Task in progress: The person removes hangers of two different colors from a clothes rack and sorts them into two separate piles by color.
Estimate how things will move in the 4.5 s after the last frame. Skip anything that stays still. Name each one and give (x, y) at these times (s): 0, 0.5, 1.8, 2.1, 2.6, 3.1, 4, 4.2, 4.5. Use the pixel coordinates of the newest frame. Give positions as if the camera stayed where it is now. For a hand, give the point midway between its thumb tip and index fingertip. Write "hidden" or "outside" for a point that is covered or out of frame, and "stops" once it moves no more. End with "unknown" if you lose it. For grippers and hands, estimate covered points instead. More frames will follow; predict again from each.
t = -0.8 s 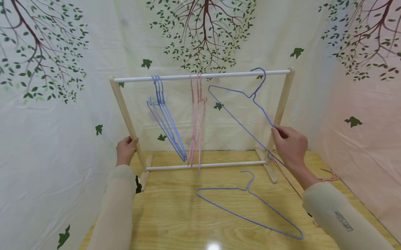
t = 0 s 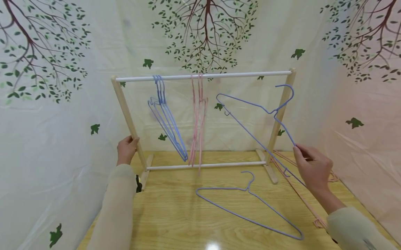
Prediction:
blue wire hanger: (266, 132) (270, 144) (258, 187) (250, 201) (250, 208) stops
right hand: (296, 146) (303, 161) (292, 199) (289, 212) (283, 210) (280, 203) (271, 171) (263, 159) (248, 139)

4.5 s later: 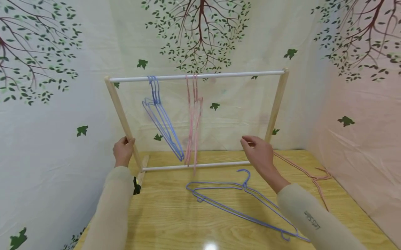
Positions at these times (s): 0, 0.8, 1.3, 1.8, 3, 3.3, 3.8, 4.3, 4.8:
pink wire hanger: (197, 128) (197, 128) (200, 128) (208, 127) (222, 123) (225, 123) (230, 119) (235, 116) (251, 120)
right hand: (242, 138) (197, 121) (196, 124) (206, 124) (226, 121) (231, 121) (242, 119) (252, 118) (270, 126)

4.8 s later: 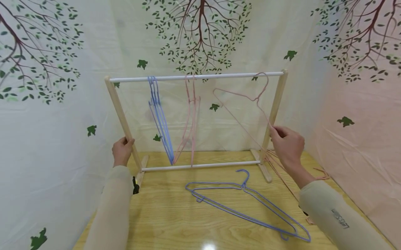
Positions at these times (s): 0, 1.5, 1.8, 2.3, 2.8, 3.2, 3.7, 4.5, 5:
pink wire hanger: (251, 121) (306, 140) (317, 140) (338, 143) (341, 150) (332, 158) (315, 165) (304, 183) (307, 186)
right hand: (272, 127) (334, 161) (346, 164) (364, 170) (363, 175) (354, 180) (335, 186) (321, 192) (329, 192)

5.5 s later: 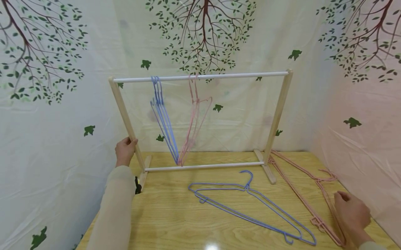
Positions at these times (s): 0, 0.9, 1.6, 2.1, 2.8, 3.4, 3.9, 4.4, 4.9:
pink wire hanger: (197, 124) (197, 124) (197, 124) (197, 124) (197, 124) (196, 125) (200, 127) (206, 125) (215, 123)
right hand: (339, 193) (319, 175) (268, 150) (230, 135) (195, 126) (192, 128) (197, 129) (213, 126) (223, 123)

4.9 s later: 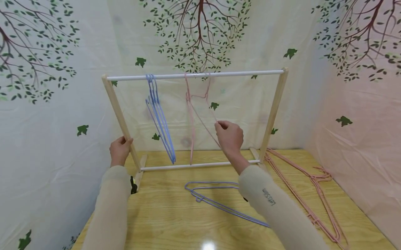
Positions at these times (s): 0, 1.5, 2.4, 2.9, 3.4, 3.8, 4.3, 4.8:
pink wire hanger: (211, 121) (265, 130) (301, 139) (320, 144) (325, 148) (319, 158) (308, 172) (299, 181)
right hand: (217, 122) (284, 143) (323, 159) (344, 167) (348, 170) (338, 174) (326, 179) (315, 184)

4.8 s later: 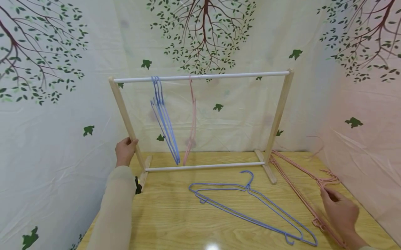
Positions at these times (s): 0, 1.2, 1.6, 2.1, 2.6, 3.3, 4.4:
pink wire hanger: (306, 185) (311, 201) stops
right hand: (324, 189) (334, 196) (331, 191) (305, 177) (273, 158) (234, 143) (193, 125)

